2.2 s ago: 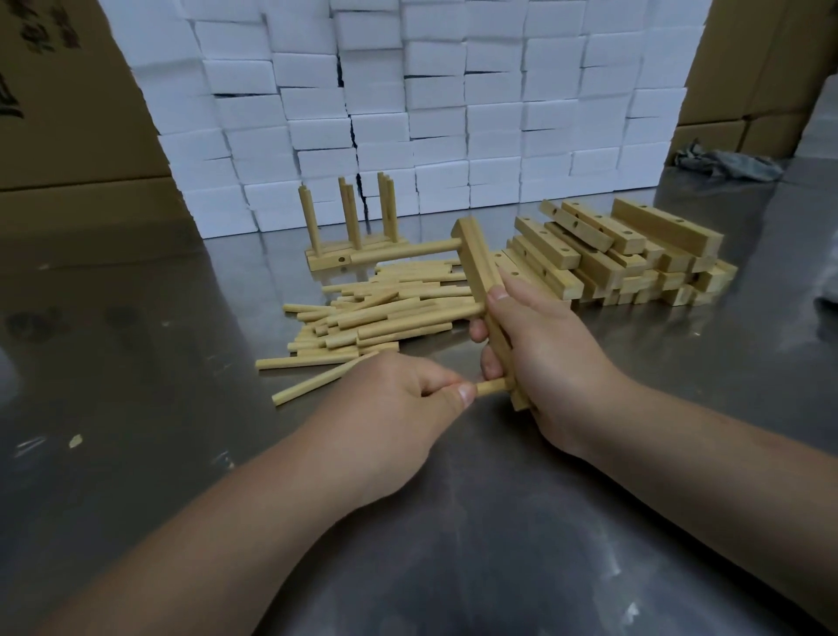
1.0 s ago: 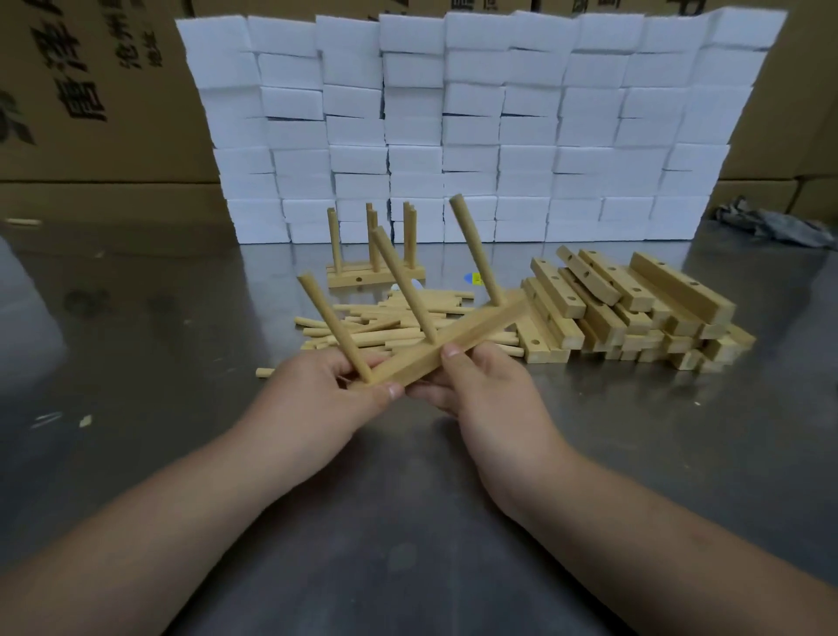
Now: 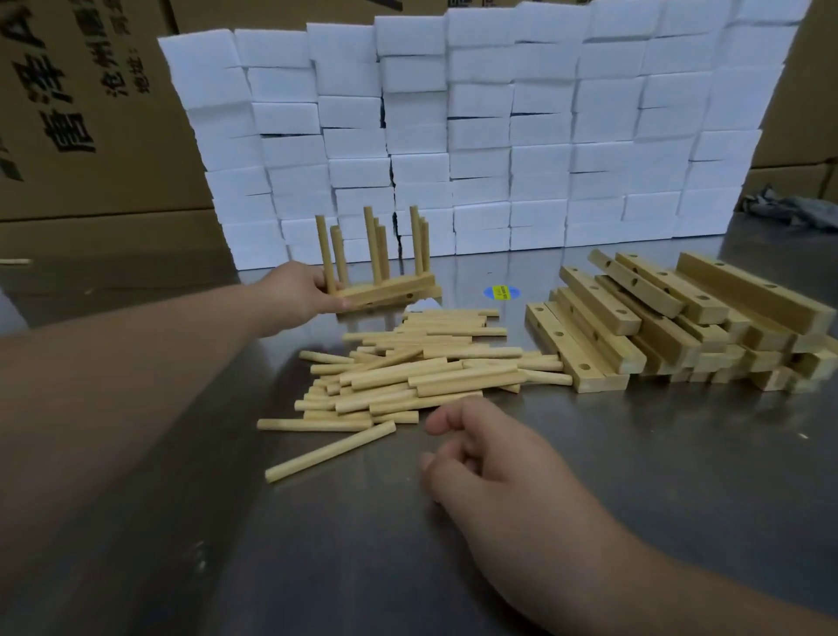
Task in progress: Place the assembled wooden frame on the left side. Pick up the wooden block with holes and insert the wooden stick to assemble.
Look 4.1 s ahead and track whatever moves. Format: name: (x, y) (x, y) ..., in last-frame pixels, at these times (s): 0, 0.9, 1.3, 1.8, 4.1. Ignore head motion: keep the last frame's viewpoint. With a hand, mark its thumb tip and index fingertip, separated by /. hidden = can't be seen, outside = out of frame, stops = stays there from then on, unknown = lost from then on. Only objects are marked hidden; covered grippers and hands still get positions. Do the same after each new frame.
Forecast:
wooden block with holes: (600, 300) (600, 300) (600, 300) (600, 300) (511, 221)
left hand: (356, 299)/(346, 293) (361, 300)/(341, 300) (368, 297)/(340, 295) (370, 298)/(348, 306) (469, 150)/(500, 156)
right hand: (410, 440)/(414, 434) (412, 470)/(394, 420) (414, 478)/(388, 429) (410, 475)/(388, 431) (451, 411)/(443, 411)

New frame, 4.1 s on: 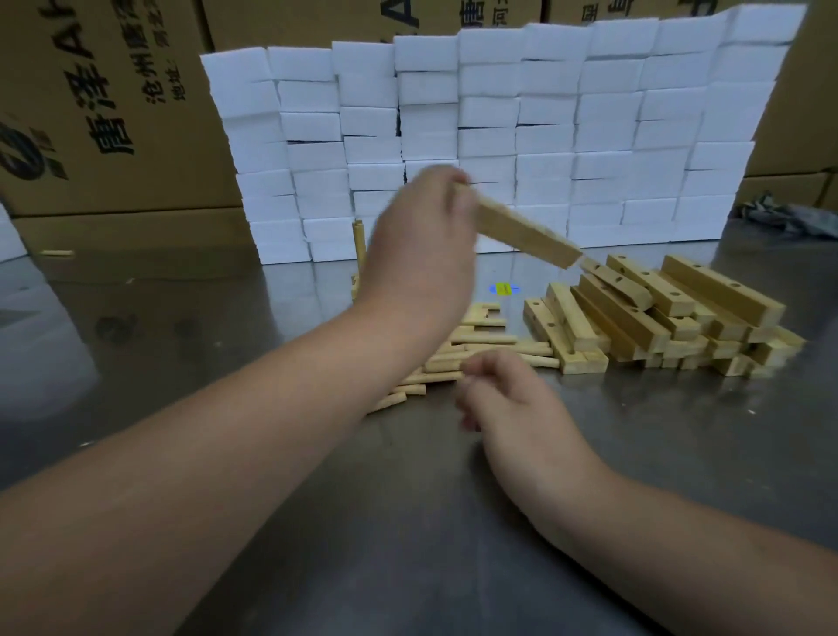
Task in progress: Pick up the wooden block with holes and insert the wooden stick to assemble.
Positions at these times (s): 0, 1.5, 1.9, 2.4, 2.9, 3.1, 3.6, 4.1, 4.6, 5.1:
wooden block with holes: (504, 226) (379, 357) (382, 362) (388, 359) (392, 349) (361, 345) (383, 369) (394, 395) (388, 401) (384, 410)
wooden stick: hidden (461, 363) (470, 385) (469, 336) (458, 342) (411, 427) (453, 361) (473, 342) (472, 356) (471, 362)
left hand: (470, 171)/(495, 175) (361, 300)/(396, 332) (374, 310)/(406, 345) (375, 309)/(413, 340) (400, 314)/(397, 324) (370, 309)/(369, 320) (375, 327)/(417, 333) (409, 348)/(438, 314) (400, 336)/(435, 331) (411, 341)/(437, 325)
right hand: (452, 379)/(446, 378) (475, 375)/(471, 343) (476, 379)/(461, 369) (473, 343)/(453, 337) (465, 354)/(458, 372) (417, 435)/(432, 463) (454, 368)/(448, 397) (474, 342)/(466, 337) (477, 345)/(463, 351) (478, 360)/(471, 377)

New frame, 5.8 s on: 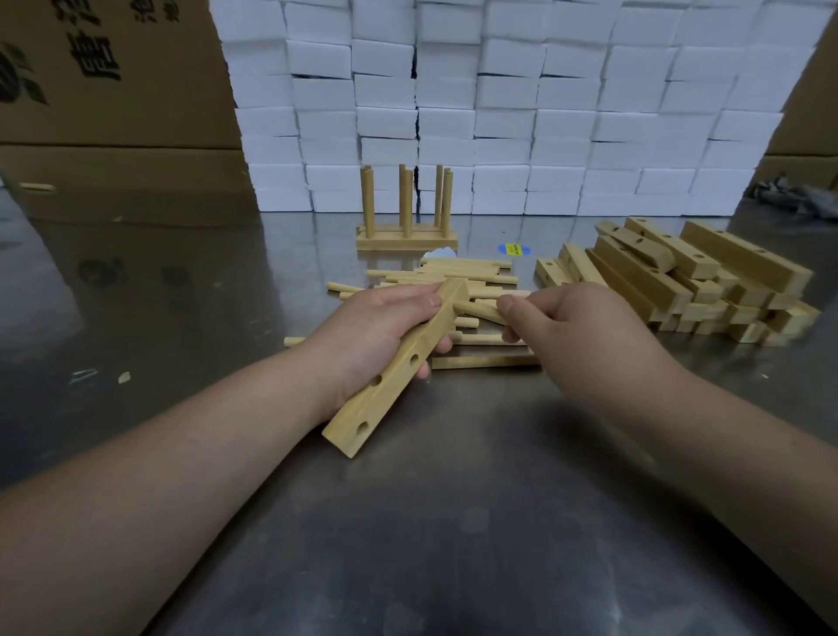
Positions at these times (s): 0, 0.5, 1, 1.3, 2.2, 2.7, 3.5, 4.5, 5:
wooden block with holes: (399, 363) (400, 363) (398, 360) (400, 361) (396, 367) (397, 358) (405, 369) (391, 336) (391, 335)
wooden stick: (496, 316) (494, 313) (492, 313) (495, 315) (495, 316) (504, 279) (513, 281) (481, 254) (483, 254)
left hand: (442, 290)/(461, 278) (445, 289)/(462, 280) (446, 287)/(460, 283) (445, 286)/(461, 280) (445, 290)/(462, 284) (429, 281)/(445, 283) (442, 286)/(465, 293) (404, 269)/(428, 262) (404, 267)/(426, 255)
right hand: (498, 286)/(502, 339) (486, 297)/(500, 340) (479, 301)/(492, 320) (494, 292)/(496, 349) (485, 303)/(481, 309) (532, 256)/(521, 265) (495, 286)/(492, 297) (480, 310)/(476, 327) (473, 319)/(470, 345)

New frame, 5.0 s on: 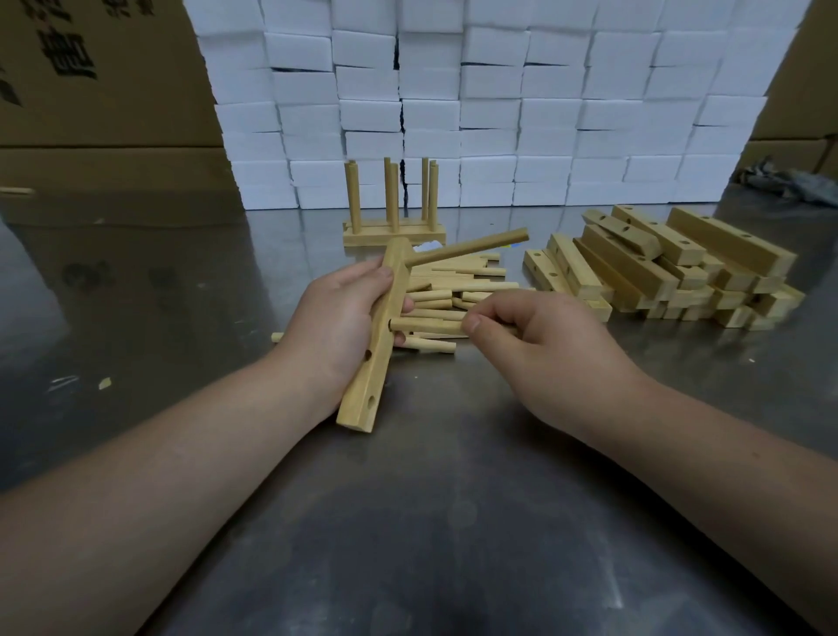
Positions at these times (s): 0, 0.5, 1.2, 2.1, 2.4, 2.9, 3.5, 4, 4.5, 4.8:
wooden block with holes: (377, 332) (387, 315) (400, 323) (400, 332) (400, 331) (401, 337) (391, 322) (388, 279) (391, 271) (365, 263)
wooden stick: (467, 247) (480, 239) (499, 245) (494, 256) (496, 259) (497, 267) (482, 242) (364, 215) (353, 187) (346, 178)
wooden stick: (445, 327) (451, 319) (457, 331) (452, 335) (452, 336) (453, 337) (450, 317) (424, 253) (423, 218) (400, 202)
left hand: (388, 262)/(410, 249) (398, 265)/(425, 258) (406, 261)/(430, 247) (408, 273)/(434, 274) (406, 272)/(428, 271) (411, 272)/(433, 269) (396, 261)/(422, 274) (391, 241)/(391, 242) (427, 270)/(437, 266) (375, 255)/(399, 261)
right hand: (458, 312)/(456, 339) (466, 305)/(474, 350) (451, 312)/(443, 366) (440, 328)/(449, 355) (453, 301)/(462, 364) (445, 330)/(456, 359) (463, 290)/(446, 278) (446, 308)/(470, 288) (441, 320)/(454, 298) (426, 356)/(412, 303)

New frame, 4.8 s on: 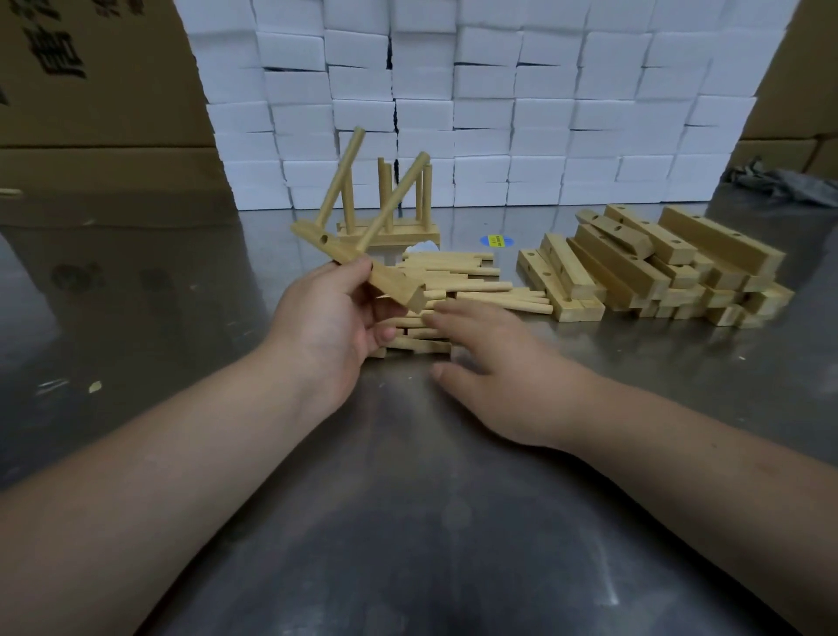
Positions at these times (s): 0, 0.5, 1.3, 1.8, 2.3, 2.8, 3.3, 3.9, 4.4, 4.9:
wooden block with holes: (359, 264) (355, 264) (370, 257) (377, 258) (384, 259) (402, 257) (396, 267) (439, 307) (473, 271) (471, 273)
wooden stick: (339, 178) (405, 152) (445, 148) (460, 162) (470, 167) (503, 176) (493, 184) (531, 180) (563, 188) (546, 194)
wooden stick: (393, 202) (418, 223) (446, 230) (454, 243) (459, 253) (481, 265) (479, 263) (454, 209) (475, 191) (464, 201)
wooden stick: (419, 345) (427, 346) (434, 326) (434, 334) (438, 343) (443, 345) (444, 341) (353, 249) (392, 200) (385, 214)
left hand: (368, 256)/(393, 261) (349, 264)/(381, 260) (366, 251)/(393, 221) (369, 254)/(394, 221) (375, 253)/(400, 220) (388, 251)/(417, 218) (386, 259)/(416, 235) (419, 301)/(469, 302) (380, 242)/(402, 255) (399, 282)/(395, 264)
right hand: (421, 356)/(406, 304) (439, 334)/(413, 319) (449, 321)/(438, 352) (426, 332)/(440, 371) (424, 344)/(420, 361) (418, 346)/(404, 356) (410, 330)/(398, 315) (492, 264)/(507, 228) (519, 249)/(515, 250) (517, 248)/(519, 245)

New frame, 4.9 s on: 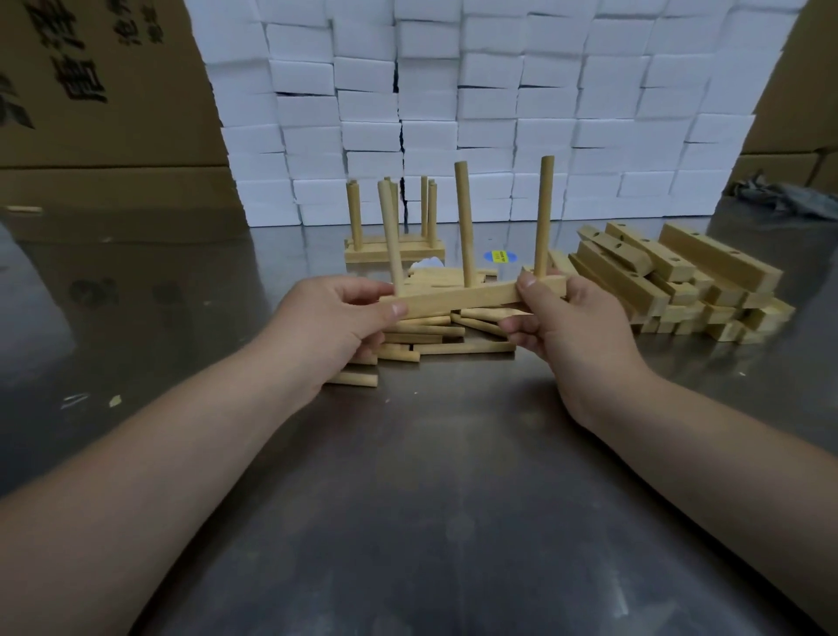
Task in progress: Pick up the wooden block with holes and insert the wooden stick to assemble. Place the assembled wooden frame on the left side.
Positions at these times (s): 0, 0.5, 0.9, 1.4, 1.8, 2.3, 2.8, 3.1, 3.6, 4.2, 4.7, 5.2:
wooden block with holes: (471, 298) (402, 230) (396, 257) (405, 257) stops
wooden stick: (545, 216) (455, 174) (434, 219) (446, 218) stops
wooden stick: (466, 224) (396, 178) (389, 220) (399, 218) stops
wooden stick: (392, 237) (342, 187) (345, 223) (360, 221) stops
wooden stick: hidden (402, 314) (402, 314) (402, 314) (402, 314) (436, 292) (452, 331) (440, 329) (442, 335) (406, 273) (449, 301) (407, 281)
wooden block with holes: (569, 279) (569, 279) (569, 279) (569, 279) (569, 279) (569, 279) (569, 279) (567, 277) (535, 298) (449, 281) (492, 298) (495, 335)
left hand: (404, 300)/(401, 283) (352, 231)/(344, 221) (352, 258)/(341, 249) (357, 252)/(330, 236) (421, 269)/(411, 271) (440, 266)/(429, 280) (454, 323)/(461, 350) (439, 330)/(453, 343) (447, 333)/(462, 347) (411, 280)/(439, 301) (447, 305)/(480, 321) (403, 274)/(418, 279)
right hand: (518, 266)/(521, 264) (515, 281)/(522, 261) (498, 299)/(501, 281) (492, 304)/(484, 299) (491, 307)/(482, 307) (487, 305)/(479, 313) (513, 300)/(493, 299) (542, 314)/(541, 303) (562, 309)/(545, 286) (506, 282)/(476, 286) (487, 287)/(456, 290) (487, 321)/(465, 264)

